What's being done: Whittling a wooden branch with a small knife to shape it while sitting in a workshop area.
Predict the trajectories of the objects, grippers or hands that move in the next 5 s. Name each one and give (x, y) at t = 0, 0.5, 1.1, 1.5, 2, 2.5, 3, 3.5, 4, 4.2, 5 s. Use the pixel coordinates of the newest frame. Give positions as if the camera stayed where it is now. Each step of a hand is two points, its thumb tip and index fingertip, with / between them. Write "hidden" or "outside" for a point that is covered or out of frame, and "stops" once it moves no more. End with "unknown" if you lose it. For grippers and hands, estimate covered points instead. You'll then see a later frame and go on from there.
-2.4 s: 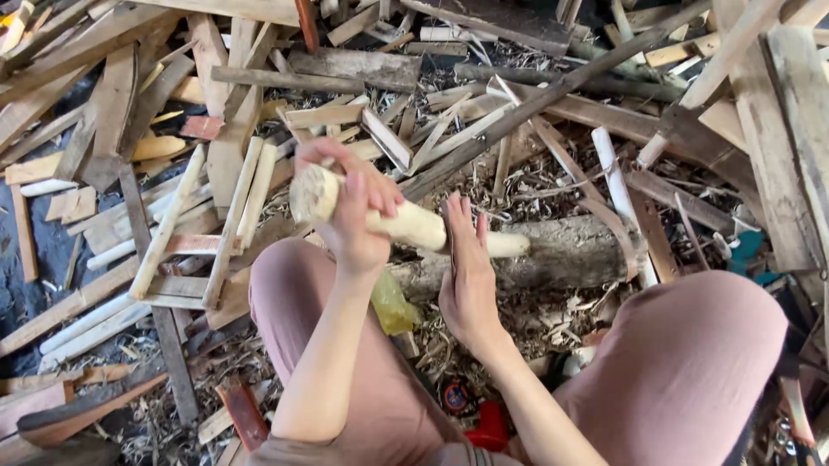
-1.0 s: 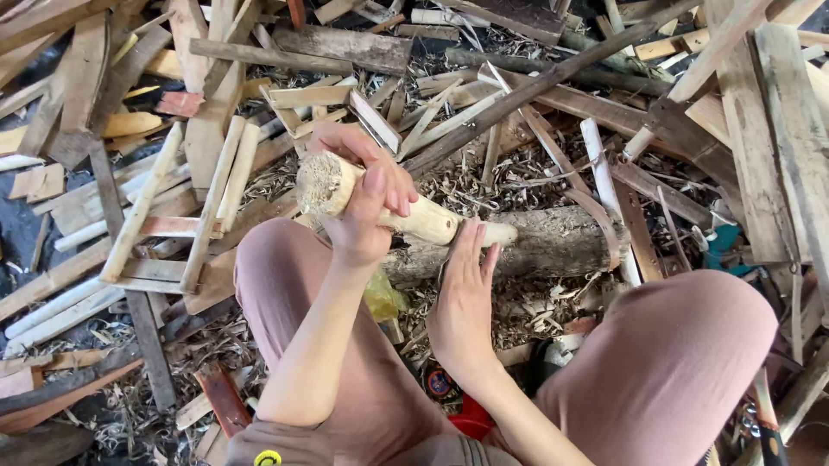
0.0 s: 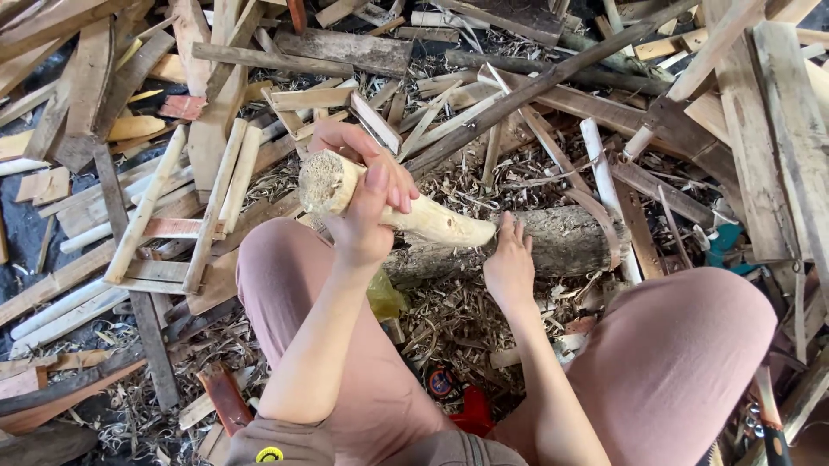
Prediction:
peeled pale wooden branch: (417, 216) (408, 208) (411, 210) (406, 211) (409, 214) (408, 215) (424, 227) (422, 229) (419, 224) (420, 224) (423, 244)
brown piece of sandpaper: (495, 233) (495, 231) (450, 228) (456, 227) (438, 230) (463, 235) (477, 232) (467, 236) (475, 230) (461, 228) (487, 218)
left hand: (379, 163)/(366, 149) (350, 137)/(337, 150) (366, 143)/(354, 151) (352, 132)/(334, 151) (361, 150)/(350, 151) (364, 157)/(357, 155) (404, 174)/(388, 173) (393, 177)/(377, 183) (396, 169)/(375, 171) (396, 175)/(370, 175) (471, 223)/(445, 215)
right hand: (509, 261)/(508, 212) (496, 265)/(509, 207) (461, 274)/(453, 199) (459, 262)/(459, 192) (451, 275)/(441, 210) (470, 259)/(475, 203) (485, 278)/(483, 214) (477, 279)/(475, 211) (476, 278)/(484, 205) (467, 273)/(470, 198) (493, 219)/(497, 176)

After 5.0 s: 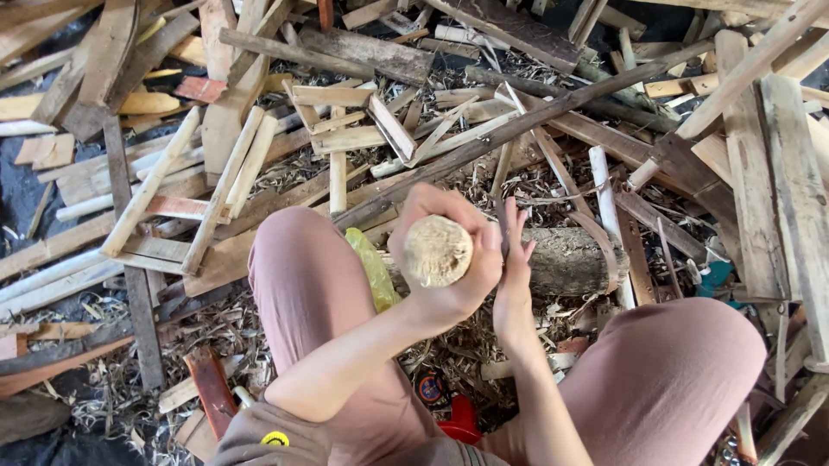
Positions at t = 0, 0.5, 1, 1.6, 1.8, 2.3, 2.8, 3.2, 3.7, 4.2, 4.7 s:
peeled pale wooden branch: (448, 250) (451, 240) (465, 245) (438, 218) (437, 221) (441, 223) (465, 230) (457, 235) (429, 220) (409, 207) (437, 234)
brown piece of sandpaper: (501, 229) (486, 248) (501, 239) (472, 240) (493, 242) (487, 240) (492, 247) (494, 250) (480, 252) (488, 246) (487, 259)
left hand: (496, 233)/(472, 223) (466, 213)/(444, 206) (468, 208)/(442, 205) (399, 158)/(385, 162) (390, 160)/(372, 167) (395, 170)/(379, 170) (427, 250)/(450, 176) (420, 252)/(421, 227) (357, 157)/(352, 167) (317, 139)/(317, 155) (369, 279)/(384, 223)
right hand: (509, 231)/(513, 190) (501, 260)/(495, 212) (527, 229)/(514, 202) (483, 266)/(483, 206) (514, 230)/(507, 208) (495, 243)/(486, 221) (520, 226)/(485, 212) (520, 235)/(469, 227) (499, 249)/(464, 233) (497, 240)/(481, 217) (501, 236)/(471, 243)

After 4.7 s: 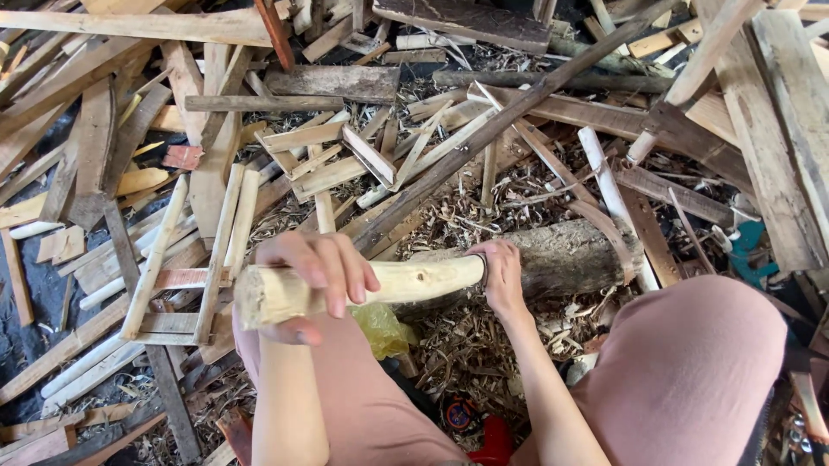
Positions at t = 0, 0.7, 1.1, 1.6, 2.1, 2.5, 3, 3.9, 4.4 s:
peeled pale wooden branch: (391, 281) (385, 263) (377, 262) (374, 255) (391, 268) (379, 258) (371, 255) (357, 247) (357, 244)
brown piece of sandpaper: (483, 271) (489, 262) (484, 258) (480, 258) (433, 269) (412, 278) (437, 270) (471, 264) (466, 262)
left hand: (328, 340)/(329, 284) (297, 220)/(300, 234) (292, 218)/(282, 231) (294, 209)/(285, 217) (334, 230)/(321, 233) (314, 220)/(306, 225) (295, 211)/(291, 215) (266, 200)/(266, 204) (279, 194)/(275, 201)
right hand: (494, 245)/(466, 256) (507, 243)/(474, 242) (502, 246)/(477, 232) (488, 244)/(462, 238) (446, 289)/(418, 231) (434, 303)/(411, 232) (443, 272)/(439, 230) (463, 267)/(467, 240) (456, 270)/(462, 237)

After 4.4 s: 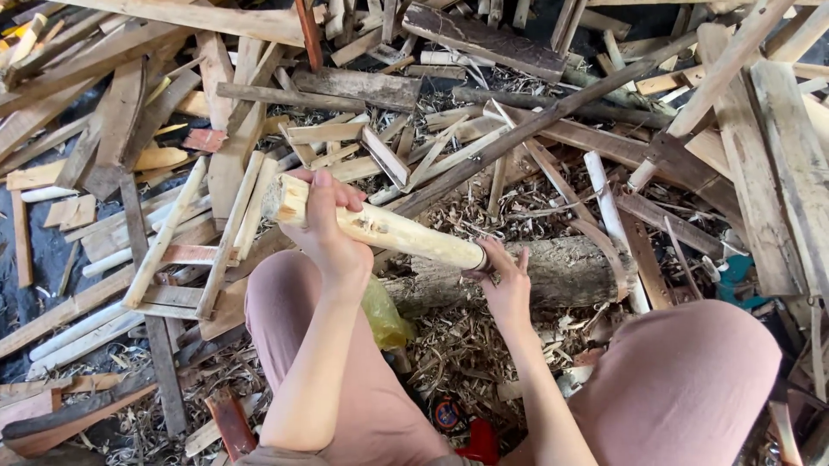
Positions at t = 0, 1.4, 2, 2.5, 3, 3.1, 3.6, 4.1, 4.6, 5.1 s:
peeled pale wooden branch: (389, 229) (394, 226) (406, 226) (461, 181) (490, 153) (488, 160) (485, 171) (477, 182) (487, 183) (485, 177)
brown piece of sandpaper: (481, 264) (488, 265) (444, 251) (503, 235) (529, 219) (517, 254) (515, 261) (505, 244) (499, 247) (516, 261)
left hand: (322, 173)/(317, 179) (336, 172)/(324, 171) (345, 169)/(336, 168) (457, 96)/(411, 81) (512, 40)/(464, 32) (507, 47)/(460, 38) (510, 57)/(466, 41) (485, 86)/(442, 88) (487, 83)/(449, 78) (468, 80)/(423, 71)
right hand: (469, 271)/(478, 240) (481, 268)/(492, 243) (427, 254)/(448, 221) (489, 231)/(515, 206) (512, 224)/(539, 195) (498, 248)/(530, 223) (507, 269)/(532, 244) (485, 249)/(525, 211) (502, 244)/(525, 210) (539, 255)/(531, 234)

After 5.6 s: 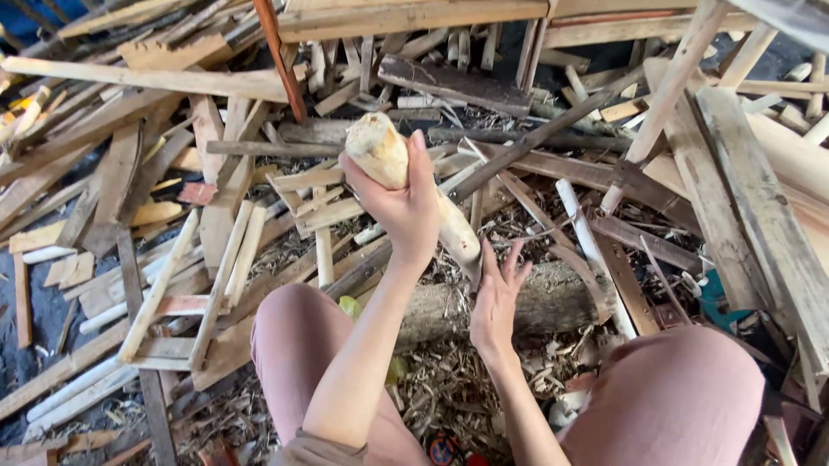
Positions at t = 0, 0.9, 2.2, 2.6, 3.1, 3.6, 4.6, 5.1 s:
peeled pale wooden branch: (440, 214) (443, 221) (446, 221) (465, 235) (453, 207) (513, 228) (370, 225) (416, 214)
brown piece of sandpaper: (477, 273) (492, 279) (483, 275) (499, 266) (491, 271) (532, 278) (567, 256) (599, 253)
left hand: (420, 135)/(380, 130) (428, 147)/(392, 139) (457, 174)/(428, 145) (492, 200)/(462, 170) (449, 130)/(419, 114) (544, 194)/(508, 171) (306, 213)/(278, 200) (328, 235)/(332, 241)
right hand: (490, 269)/(484, 232) (508, 274)/(500, 248) (502, 273)/(494, 239) (514, 267)/(505, 230) (492, 277)/(484, 273) (525, 276)/(502, 271) (571, 254)/(565, 244) (611, 262)/(610, 270)

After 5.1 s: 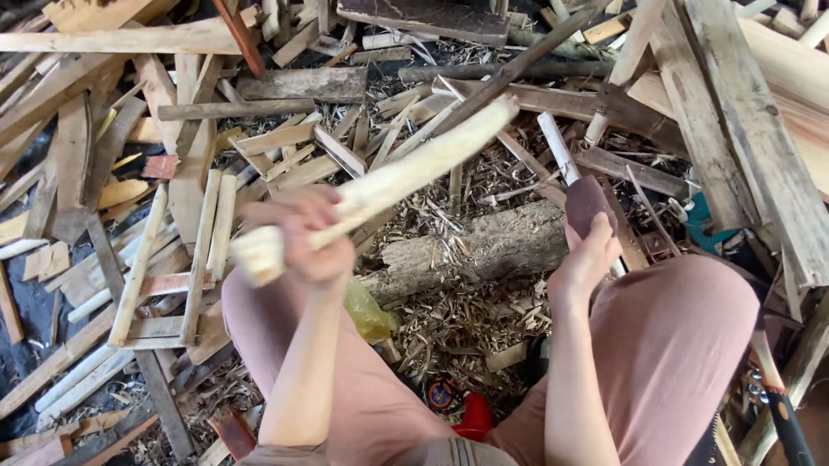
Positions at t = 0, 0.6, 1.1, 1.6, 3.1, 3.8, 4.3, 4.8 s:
peeled pale wooden branch: (386, 185) (347, 245) (423, 207) (546, 201) (327, 230) (341, 215) (339, 231) (332, 212)
brown piece of sandpaper: (589, 207) (501, 233) (433, 298) (506, 230) (437, 243) (416, 228) (431, 240) (417, 249)
left hand: (290, 218)/(297, 224) (199, 164)/(208, 180) (334, 166)/(299, 145) (541, 333)/(550, 330) (332, 196)/(284, 160) (301, 222)/(282, 186) (319, 245)/(303, 203) (303, 162)/(278, 155)
right hand: (602, 216)/(602, 224) (512, 227)/(501, 245) (461, 262)/(442, 279) (559, 226)/(541, 206) (445, 255)/(434, 243) (425, 272)/(417, 218) (428, 270)/(438, 224) (427, 278)/(412, 237)

